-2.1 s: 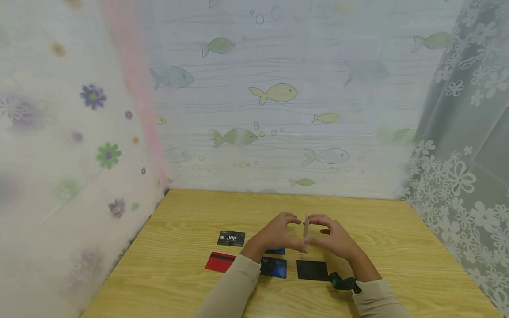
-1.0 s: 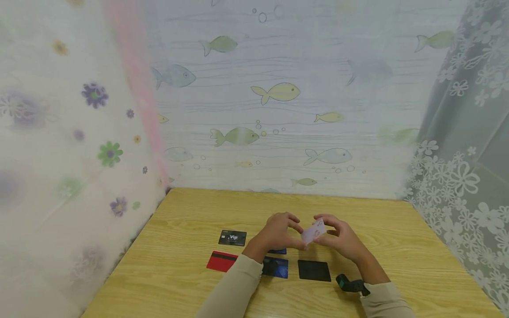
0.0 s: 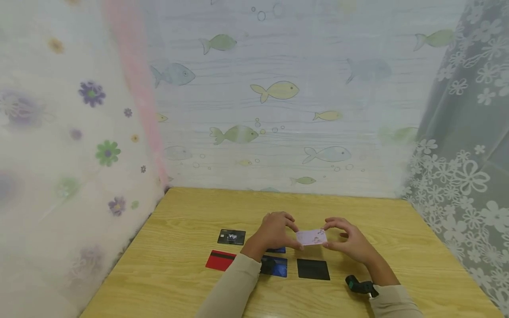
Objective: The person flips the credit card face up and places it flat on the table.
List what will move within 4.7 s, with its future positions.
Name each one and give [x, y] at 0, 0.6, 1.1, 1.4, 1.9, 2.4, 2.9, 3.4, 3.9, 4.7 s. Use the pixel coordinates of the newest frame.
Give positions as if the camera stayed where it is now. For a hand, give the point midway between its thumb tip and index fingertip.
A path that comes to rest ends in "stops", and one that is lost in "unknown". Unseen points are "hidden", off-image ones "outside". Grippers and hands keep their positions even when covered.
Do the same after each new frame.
pale pink floral card: [312, 238] [308, 242] [308, 247] stops
left hand: [299, 241] [296, 243] [296, 247] [295, 248] [295, 250] [295, 249] [295, 249] [290, 240] [257, 236] [216, 248]
right hand: [321, 235] [318, 243] [317, 247] [317, 248] [317, 249] [317, 248] [318, 248] [316, 243] [294, 238] [252, 249]

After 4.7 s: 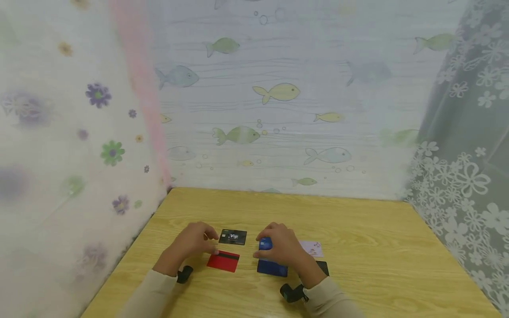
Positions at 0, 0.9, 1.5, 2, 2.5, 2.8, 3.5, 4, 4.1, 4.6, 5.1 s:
red and white card: [224, 261] [224, 259] [227, 259] [226, 259] [226, 260] [225, 257] [224, 252] [224, 248] [225, 248] [224, 247] [224, 244]
left hand: [217, 247] [212, 259] [214, 259] [214, 260] [212, 259] [212, 256] [214, 249] [217, 247] [218, 246] [215, 252] [218, 256]
right hand: [253, 248] [233, 263] [235, 263] [234, 264] [234, 263] [230, 261] [221, 256] [220, 254] [220, 254] [220, 252] [220, 248]

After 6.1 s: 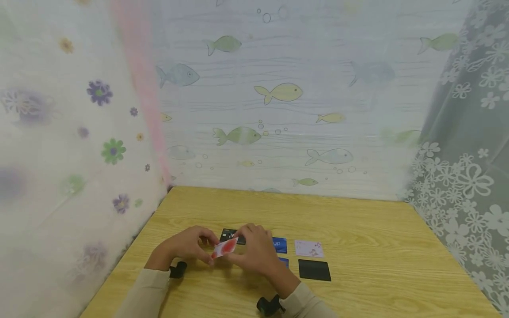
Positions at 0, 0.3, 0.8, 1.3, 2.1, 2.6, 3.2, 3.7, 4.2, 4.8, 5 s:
red and white card: [225, 247] [225, 251] [226, 254] [227, 257] [228, 258] [227, 258] [232, 263] stops
blue VIP card: [285, 262] [285, 262] [285, 262] [285, 262] [285, 262] [285, 262] [285, 262] [285, 262] [285, 262] [272, 263] [273, 263]
left hand: [215, 254] [214, 254] [214, 255] [215, 257] [215, 257] [214, 257] [221, 254] [240, 248] [257, 258] [260, 264] [259, 265]
right hand: [227, 246] [230, 250] [230, 256] [232, 259] [233, 261] [233, 260] [237, 252] [259, 252] [276, 259] [281, 267] [281, 268]

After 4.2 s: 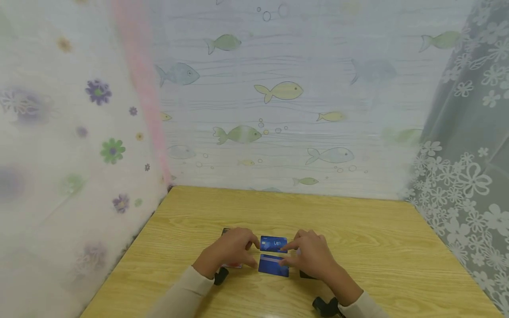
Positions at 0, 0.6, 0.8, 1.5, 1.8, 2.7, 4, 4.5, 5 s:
blue VIP card: [274, 265] [272, 264] [273, 264] [275, 264] [274, 264] [275, 264] [279, 259] [271, 250] [269, 245]
left hand: [258, 258] [260, 264] [259, 265] [259, 265] [260, 263] [260, 262] [268, 252] [270, 242] [268, 252]
right hand: [276, 259] [281, 267] [282, 268] [281, 267] [281, 267] [282, 265] [275, 259] [267, 247] [267, 245]

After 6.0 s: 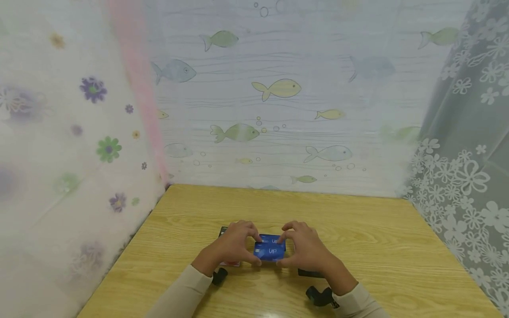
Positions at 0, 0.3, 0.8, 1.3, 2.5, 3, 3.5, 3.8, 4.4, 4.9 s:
black VIP card: [309, 273] [309, 273] [309, 273] [309, 273] [309, 273] [309, 273] [309, 273] [309, 273] [309, 273] [313, 262]
left hand: [260, 254] [260, 257] [259, 261] [258, 262] [258, 261] [259, 260] [260, 253] [265, 256] [298, 268] [302, 273]
right hand: [275, 254] [276, 259] [276, 263] [278, 264] [277, 266] [279, 265] [288, 256] [309, 257] [320, 267] [321, 270]

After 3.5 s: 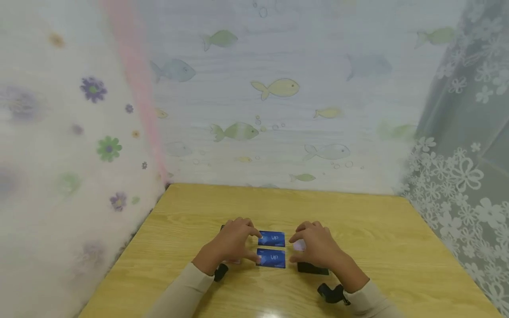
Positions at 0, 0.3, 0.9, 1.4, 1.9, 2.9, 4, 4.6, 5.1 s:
black VIP card: [312, 268] [312, 268] [312, 268] [311, 260] [311, 259] [311, 259] [311, 244] [312, 237] [309, 236]
left hand: [260, 250] [265, 253] [297, 264] [300, 269] [300, 269] [298, 266] [303, 253] [307, 250] [307, 255]
right hand: [287, 253] [307, 254] [318, 263] [319, 266] [320, 266] [318, 265] [306, 256] [305, 248] [306, 243]

